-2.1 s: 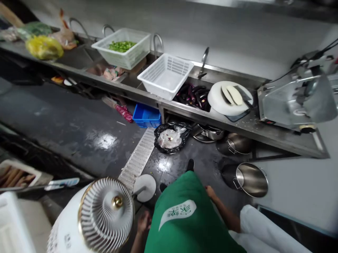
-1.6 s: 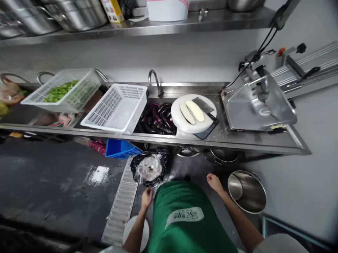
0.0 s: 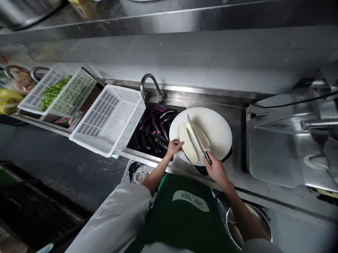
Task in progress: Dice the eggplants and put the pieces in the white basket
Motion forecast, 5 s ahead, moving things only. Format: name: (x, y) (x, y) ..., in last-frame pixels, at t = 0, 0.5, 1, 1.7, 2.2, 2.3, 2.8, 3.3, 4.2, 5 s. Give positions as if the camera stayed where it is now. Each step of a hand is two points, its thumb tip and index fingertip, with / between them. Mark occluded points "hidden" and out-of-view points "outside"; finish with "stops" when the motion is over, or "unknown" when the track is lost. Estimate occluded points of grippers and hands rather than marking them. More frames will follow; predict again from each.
steel cleaver with black handle: (198, 138) (194, 140) (190, 133) (198, 134) (196, 137) (198, 136) (201, 138) (195, 137) (195, 136) (188, 132)
left hand: (185, 141)/(181, 142) (185, 140)/(180, 142) (189, 141)/(183, 139) (180, 151)/(187, 145) (184, 142)/(188, 136) (181, 145)/(190, 140) (185, 148)/(189, 142) (183, 138)/(183, 136) (186, 136)/(186, 133) (186, 136)/(187, 132)
right hand: (205, 158)/(205, 152) (200, 158)/(201, 152) (196, 146)/(197, 145) (205, 148)/(206, 149) (204, 150)/(206, 151) (205, 150)/(208, 151) (208, 151)/(210, 153) (204, 153)/(206, 155) (201, 153)/(203, 156) (198, 147)/(197, 147)

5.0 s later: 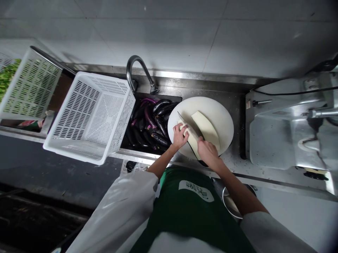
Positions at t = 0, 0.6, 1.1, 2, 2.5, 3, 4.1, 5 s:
steel cleaver with black handle: (190, 128) (199, 139) (199, 140) (190, 135) (191, 141) (192, 142) (219, 128) (209, 125)
left hand: (187, 132)/(188, 127) (187, 133)/(187, 129) (185, 135)/(185, 130) (184, 135)/(186, 134) (185, 137)/(186, 136) (187, 145)/(187, 139) (200, 133)/(200, 130) (207, 133)/(206, 125)
right hand: (203, 144)/(200, 143) (210, 158)/(211, 161) (206, 156)/(207, 158) (197, 150)/(199, 151) (200, 157)/(201, 160) (199, 159)/(201, 163) (225, 150)/(226, 152) (224, 140)/(220, 141)

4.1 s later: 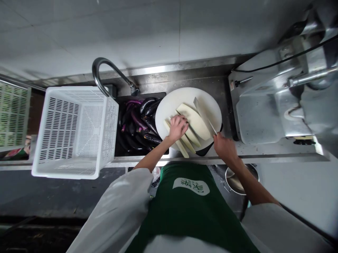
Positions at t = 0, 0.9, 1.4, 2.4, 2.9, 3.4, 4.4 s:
steel cleaver with black handle: (205, 117) (194, 116) (222, 151) (195, 122) (223, 158) (231, 137) (210, 122)
bunch of eggplant strips: hidden hidden hidden hidden hidden (197, 121) (189, 125)
left hand: (187, 125)/(187, 123) (195, 124)/(193, 116) (193, 124)/(192, 118) (189, 121)/(189, 119) (188, 130)/(188, 122) (191, 133)/(204, 117) (195, 140)/(199, 118)
right hand: (214, 138)/(216, 139) (210, 128)/(208, 129) (236, 168)/(236, 171) (209, 135)/(207, 136) (239, 177)/(239, 180) (235, 154)/(234, 156) (217, 142)/(216, 140)

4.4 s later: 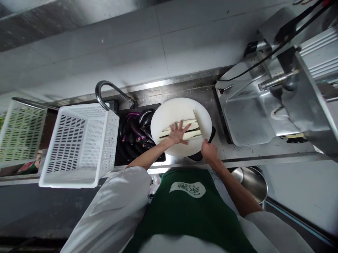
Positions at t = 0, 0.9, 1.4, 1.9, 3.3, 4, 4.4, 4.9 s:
steel cleaver with black handle: (200, 126) (199, 127) (189, 120) (190, 129) (179, 130) (173, 130) (171, 125) (166, 126)
left hand: (188, 145)/(190, 123) (184, 141)/(182, 121) (184, 142)/(182, 121) (182, 141)/(179, 122) (175, 143)/(171, 124) (171, 143)/(169, 126) stops
right hand: (208, 145)/(207, 143) (205, 146)/(206, 147) (196, 136)/(197, 135) (195, 145)/(197, 146) (186, 147)/(186, 147) (180, 148)/(182, 147) (178, 141)/(180, 141) (174, 143)/(176, 142)

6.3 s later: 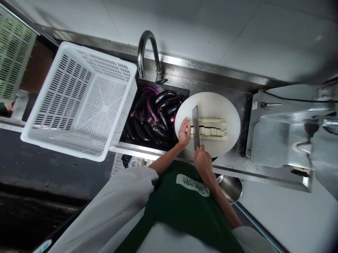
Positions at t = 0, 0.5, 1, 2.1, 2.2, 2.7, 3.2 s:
steel cleaver with black handle: (196, 127) (194, 121) (197, 122) (193, 119) (197, 119) (239, 137) (243, 147)
left hand: (190, 126)/(191, 120) (188, 125)/(190, 120) (188, 125)/(189, 118) (188, 125)/(190, 117) (188, 125)/(190, 118) (201, 138)/(201, 122) (206, 132)/(202, 124)
right hand: (198, 149)/(198, 151) (196, 141)/(196, 142) (198, 140)/(199, 141) (194, 137)/(193, 139) (198, 136)/(197, 139) (231, 152)/(232, 158) (235, 160)/(236, 166)

